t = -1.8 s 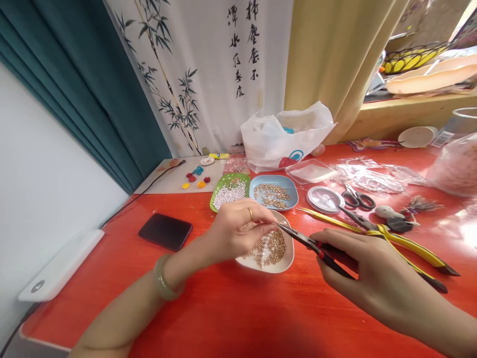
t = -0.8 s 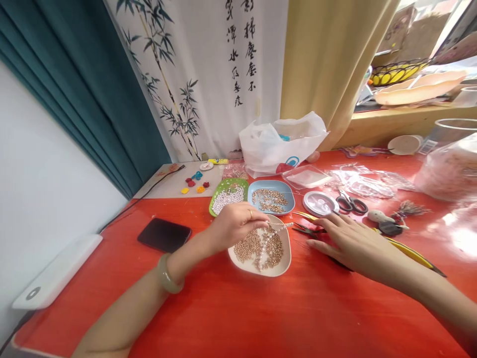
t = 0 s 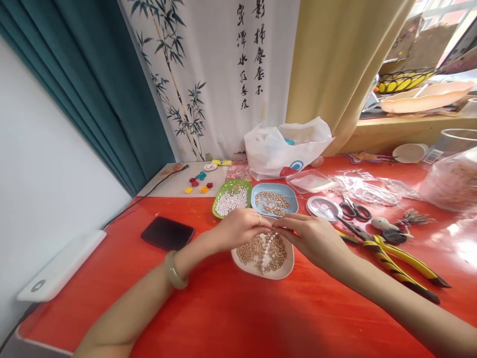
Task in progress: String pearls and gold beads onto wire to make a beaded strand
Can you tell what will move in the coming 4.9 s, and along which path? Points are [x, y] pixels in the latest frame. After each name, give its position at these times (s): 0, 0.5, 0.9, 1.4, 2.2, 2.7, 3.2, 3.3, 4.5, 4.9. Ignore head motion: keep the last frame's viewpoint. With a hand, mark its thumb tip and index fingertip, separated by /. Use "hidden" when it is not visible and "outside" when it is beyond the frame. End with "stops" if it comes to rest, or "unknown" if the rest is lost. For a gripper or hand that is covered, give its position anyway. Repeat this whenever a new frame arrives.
pearl and gold bead strand: [267, 249] [269, 243] [269, 239] [272, 235] [262, 233] [246, 211] [245, 221] [246, 223] [228, 206] [219, 197]
left hand: [270, 231]/[275, 231] [257, 235]/[261, 238] [260, 235]/[267, 239] [266, 262]/[268, 267] [271, 215]/[268, 217] [262, 205]/[259, 209] [260, 203]/[257, 206] [260, 202]/[258, 206] [238, 186]/[240, 190] [223, 174]/[226, 179]
right hand: [280, 227]/[272, 230] [291, 207]/[286, 211] [286, 203]/[282, 208] [287, 201]/[284, 206] [276, 223]/[274, 229] [282, 216]/[283, 224] [269, 213]/[270, 221] [269, 216]/[269, 222] [260, 201]/[262, 209] [245, 183]/[242, 187]

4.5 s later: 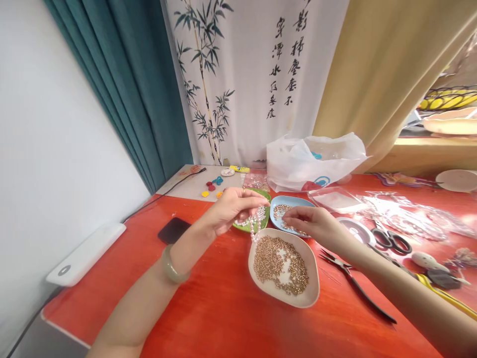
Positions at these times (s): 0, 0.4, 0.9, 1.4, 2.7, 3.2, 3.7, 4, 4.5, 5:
pearl and gold bead strand: [254, 221] [244, 209] [245, 215] [261, 230] [291, 262] [296, 277] [296, 284] [297, 286] [298, 282] [300, 283]
left hand: [267, 202]/[267, 206] [251, 187]/[252, 191] [257, 192]/[258, 197] [276, 212]/[274, 216] [299, 242]/[297, 246] [306, 248]/[301, 251] [308, 252]/[303, 254] [310, 256]/[303, 257] [310, 261]/[306, 261] [310, 262]/[306, 262]
right hand: [285, 219]/[285, 227] [264, 195]/[261, 199] [272, 201]/[263, 203] [305, 230]/[298, 235] [326, 273]/[331, 279] [320, 272]/[323, 277] [318, 276]/[315, 276] [320, 273]/[322, 285] [320, 282]/[327, 293] [322, 283]/[333, 296]

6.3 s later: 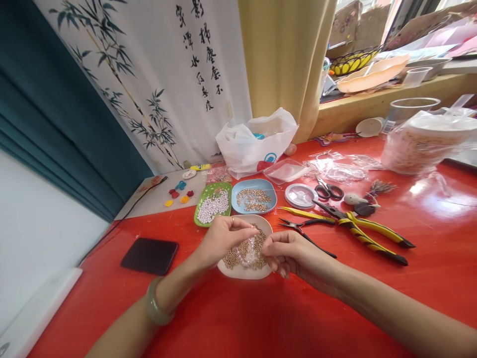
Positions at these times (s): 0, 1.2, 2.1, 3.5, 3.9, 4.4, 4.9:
pearl and gold bead strand: [250, 257] [249, 256] [254, 261] [250, 260] [267, 253] [260, 250] [248, 241]
left hand: [258, 231]/[255, 235] [257, 228]/[259, 233] [252, 231]/[259, 237] [256, 230]/[260, 230] [247, 208]/[252, 205] [253, 202]/[256, 202] [252, 200]/[253, 205]
right hand: [262, 250]/[268, 258] [259, 247]/[265, 255] [261, 242]/[265, 254] [263, 236]/[257, 237] [256, 207]/[255, 222] [253, 208]/[258, 226] [251, 206]/[240, 217]

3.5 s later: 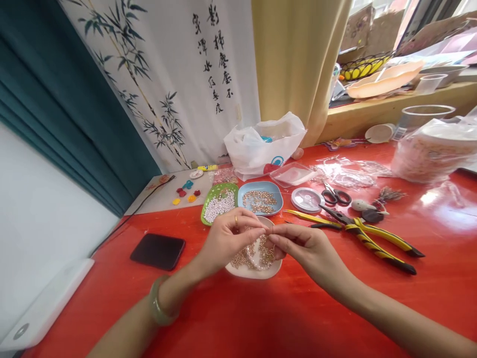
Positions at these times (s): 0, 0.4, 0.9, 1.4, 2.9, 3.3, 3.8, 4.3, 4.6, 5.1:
pearl and gold bead strand: [258, 260] [276, 253] [269, 249] [257, 240] [301, 226] [294, 232] [291, 271] [304, 277] stops
left hand: [264, 230]/[268, 231] [258, 209]/[262, 206] [263, 203]/[267, 203] [263, 201]/[263, 206] [253, 206]/[257, 206] [254, 199]/[253, 199] [264, 227]/[263, 222] [269, 237]/[263, 230] [270, 238]/[263, 231] [272, 244]/[264, 234]
right hand: [271, 237]/[265, 238] [266, 208]/[264, 222] [263, 209]/[267, 226] [261, 207]/[249, 217] [287, 180]/[286, 190] [282, 198]/[285, 207] [275, 241]/[279, 253] [278, 243]/[281, 254] [280, 245]/[282, 255] [275, 242]/[280, 255]

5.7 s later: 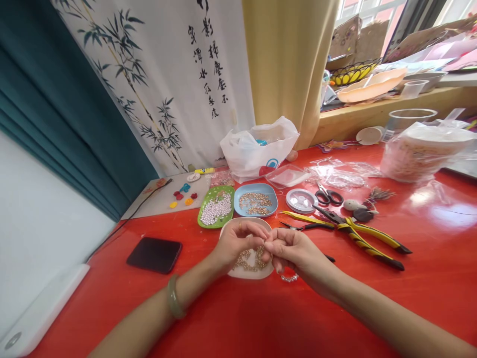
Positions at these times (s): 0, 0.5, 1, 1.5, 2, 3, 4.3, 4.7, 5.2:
pearl and gold bead strand: [289, 276] [290, 275] [289, 270] [289, 271] [271, 292] [276, 278] [253, 275] stops
left hand: [265, 241]/[262, 240] [270, 245]/[270, 252] [273, 244]/[274, 252] [274, 252]/[267, 255] [277, 271]/[273, 266] [277, 254]/[276, 256] [263, 237]/[265, 241] [259, 232]/[257, 232] [251, 226]/[250, 226]
right hand: [264, 242]/[269, 249] [270, 238]/[263, 239] [272, 229]/[276, 239] [272, 233]/[280, 247] [290, 219]/[297, 230] [273, 235]/[279, 249] [269, 238]/[261, 237] [270, 237]/[264, 238] [287, 231]/[281, 235]

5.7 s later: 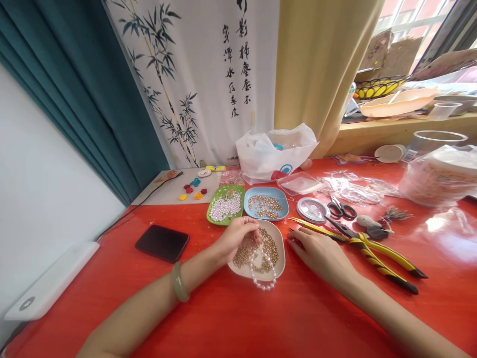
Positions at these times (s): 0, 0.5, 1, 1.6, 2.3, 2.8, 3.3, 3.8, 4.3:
pearl and gold bead strand: [262, 271] [262, 270] [261, 268] [257, 264] [246, 250] [240, 243] [240, 239] [252, 245] [259, 251]
left hand: [260, 225]/[257, 227] [260, 226]/[257, 227] [259, 227]/[257, 227] [257, 222]/[256, 222] [257, 226]/[252, 220] [247, 225]/[244, 225] [244, 221]/[248, 218] [258, 227]/[258, 224] [265, 234]/[265, 229]
right hand: [295, 240]/[292, 247] [291, 223]/[286, 228] [264, 211]/[260, 213] [262, 233]/[251, 226] [258, 229]/[255, 224] [260, 235]/[253, 239] [256, 239]/[253, 245] [271, 230]/[270, 230] [278, 230]/[275, 230]

